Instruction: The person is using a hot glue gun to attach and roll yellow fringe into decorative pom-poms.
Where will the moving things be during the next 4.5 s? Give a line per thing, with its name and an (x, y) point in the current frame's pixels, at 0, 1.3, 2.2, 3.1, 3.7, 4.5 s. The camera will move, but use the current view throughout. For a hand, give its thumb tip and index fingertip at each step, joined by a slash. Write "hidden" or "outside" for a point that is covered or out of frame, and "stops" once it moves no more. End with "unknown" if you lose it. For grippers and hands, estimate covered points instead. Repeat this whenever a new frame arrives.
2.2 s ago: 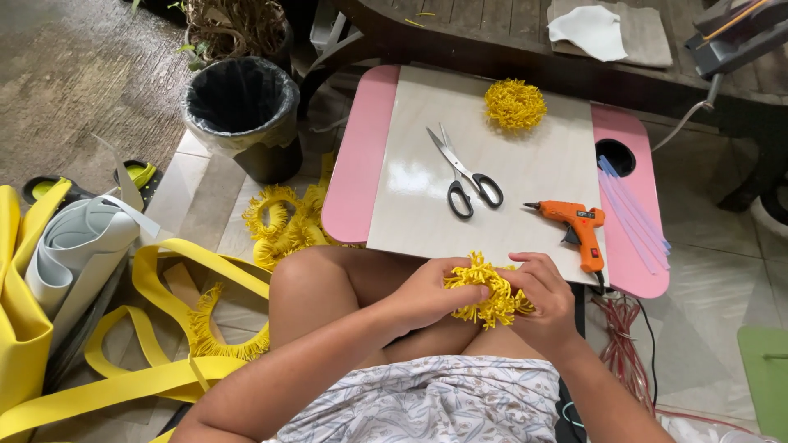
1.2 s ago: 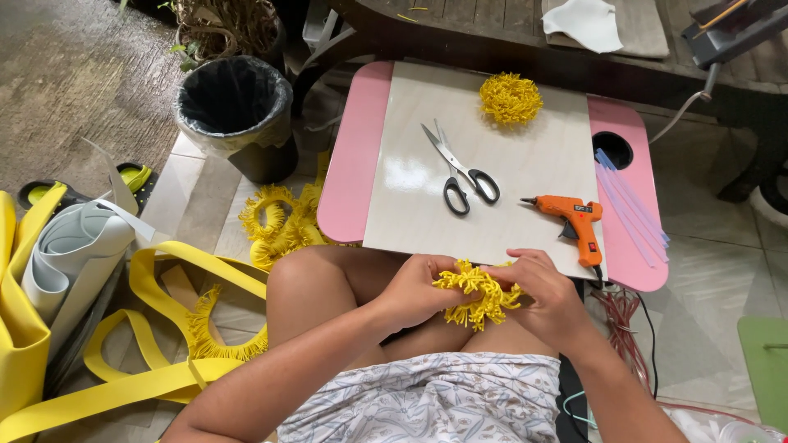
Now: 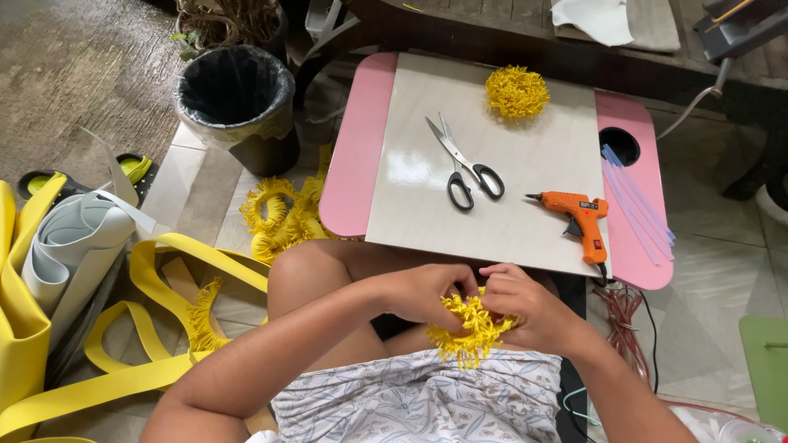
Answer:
yellow fringed foam strip roll: (472, 329) (479, 279) (491, 276) (465, 272) stops
orange hot glue gun: (580, 214) (580, 214) (580, 214) (622, 210) (586, 291) (551, 301)
left hand: (456, 329)/(469, 303) (462, 272)/(494, 256) (474, 285)/(496, 259) (462, 275)/(458, 253) (463, 278)/(460, 255) (465, 278)/(463, 257)
right hand: (473, 332)/(471, 311) (492, 286)/(487, 261) (538, 280)/(534, 281) (615, 240)/(632, 228) (578, 310)/(577, 288) (543, 320)/(552, 300)

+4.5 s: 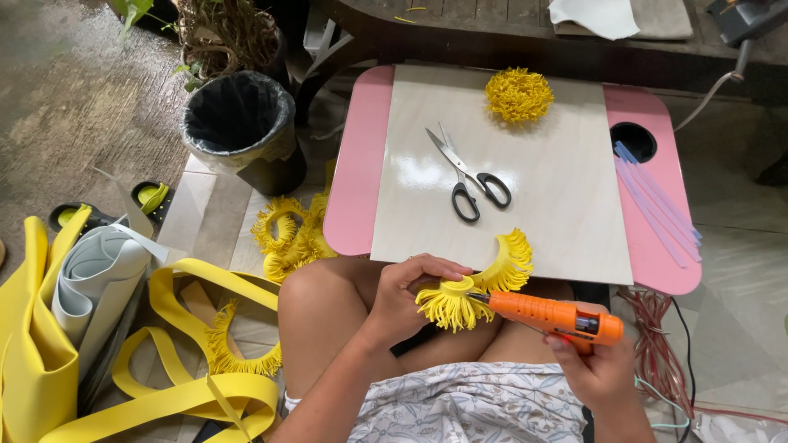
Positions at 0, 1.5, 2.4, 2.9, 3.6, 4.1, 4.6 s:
orange hot glue gun: (559, 320) (563, 322) (563, 320) (562, 324) (643, 233) (604, 216) (595, 221)
right hand: (552, 340)/(560, 319) (560, 344)/(566, 322) (560, 342)/(563, 319) (558, 347)/(565, 323) (631, 259)/(659, 243) (591, 234)/(630, 230) (490, 323)/(496, 281)

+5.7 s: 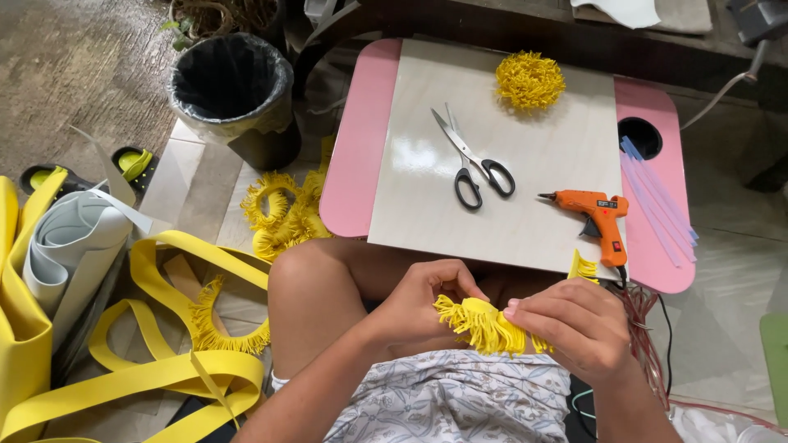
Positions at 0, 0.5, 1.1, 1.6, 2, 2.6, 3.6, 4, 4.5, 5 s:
yellow fringed foam strip roll: (485, 325) (485, 327) (465, 337) (519, 244) (517, 260) (515, 274) (501, 316) (516, 245) (510, 252) (499, 285)
left hand: (476, 324)/(475, 304) (463, 335)/(473, 312) (453, 337)/(453, 316) (468, 194)/(487, 228) (494, 245)/(500, 228) (511, 275)/(519, 259) (488, 312)/(506, 280) (494, 222)/(506, 211) (514, 251)/(510, 250) (501, 288)/(498, 279)
right hand: (510, 323)/(513, 313) (503, 326)/(507, 319) (466, 329)/(464, 314) (534, 254)/(511, 241) (504, 270)/(529, 250) (517, 273)/(531, 258) (510, 320)/(501, 289) (505, 264)/(523, 234) (505, 266)/(522, 238) (525, 286)/(525, 275)

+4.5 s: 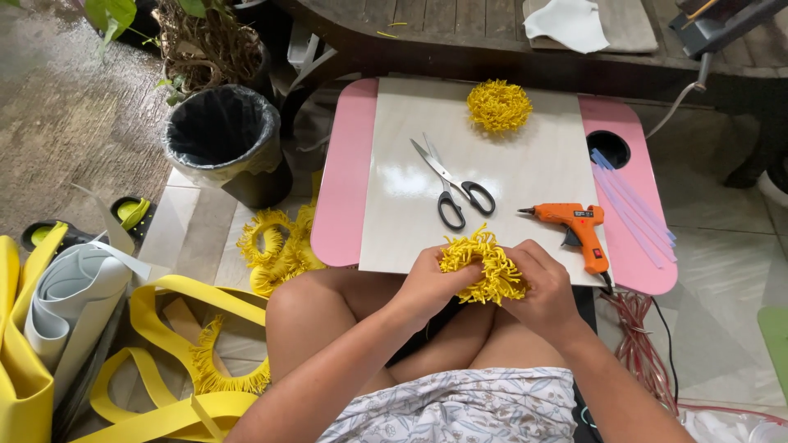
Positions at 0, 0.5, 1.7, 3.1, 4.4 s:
yellow fringed foam strip roll: (485, 268) (478, 301) (467, 346) (496, 381) (494, 328)
left hand: (488, 268)/(485, 267) (479, 303)/(477, 295) (458, 356)/(458, 344) (477, 388)/(508, 362) (479, 333)/(495, 311)
right hand: (483, 282)/(495, 254) (501, 300)/(499, 289) (476, 347)/(475, 328) (531, 388)/(529, 387) (508, 338)/(508, 308)

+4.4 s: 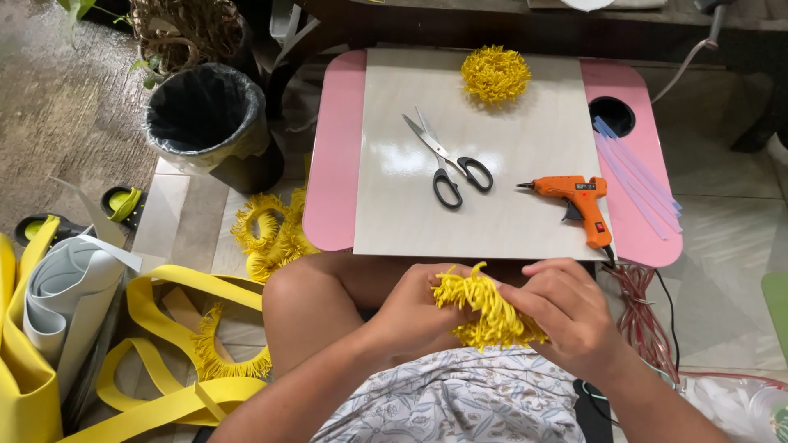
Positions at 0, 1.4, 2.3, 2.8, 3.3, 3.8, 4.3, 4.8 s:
yellow fringed foam strip roll: (488, 310) (482, 324) (485, 315) (482, 350) (433, 308) stops
orange hot glue gun: (579, 196) (579, 196) (579, 196) (579, 196) (579, 196) (605, 218) (547, 314) (529, 311)
left hand: (473, 317)/(489, 292) (476, 315)/(497, 283) (468, 321)/(502, 300) (468, 358)/(504, 330) (433, 315)/(446, 278) (448, 339)/(423, 288) (433, 317)/(429, 285) (435, 317)/(430, 285)
right hand: (503, 320)/(502, 290) (490, 326)/(485, 300) (510, 319)/(520, 316) (529, 342)/(518, 361) (571, 222)/(610, 200) (605, 256)/(609, 223) (543, 333)/(553, 291) (528, 329)/(538, 290)

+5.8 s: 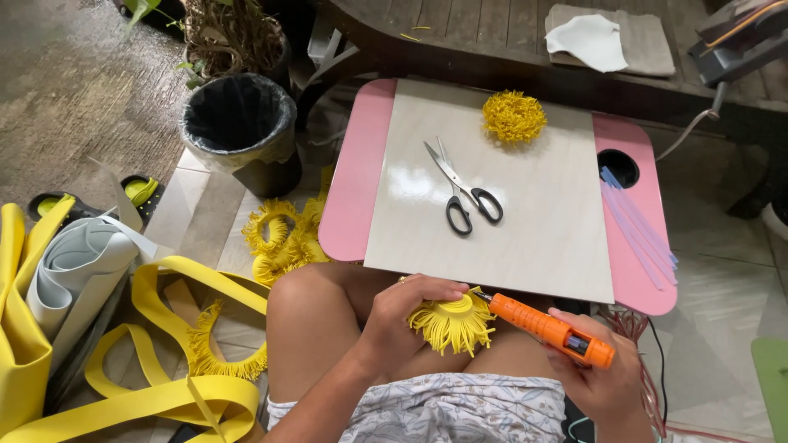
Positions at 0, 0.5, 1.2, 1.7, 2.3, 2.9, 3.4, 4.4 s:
yellow fringed foam strip roll: (453, 321) (451, 322) (445, 331) (459, 341) (456, 346) (459, 349) stops
orange hot glue gun: (552, 331) (545, 330) (573, 241) stops
left hand: (454, 323)/(459, 297) (450, 326)/(455, 300) (454, 339)/(440, 308) (467, 348)/(455, 320) (465, 344)/(454, 320) (467, 344)/(462, 323) (470, 350)/(467, 327) (470, 349)/(467, 332)
right hand: (542, 350)/(559, 312) (541, 349)/(555, 313) (574, 252)/(594, 264) (506, 324)/(492, 305) (493, 335)/(482, 328) (498, 350)/(483, 329) (497, 368)/(486, 339) (495, 377)/(489, 348)

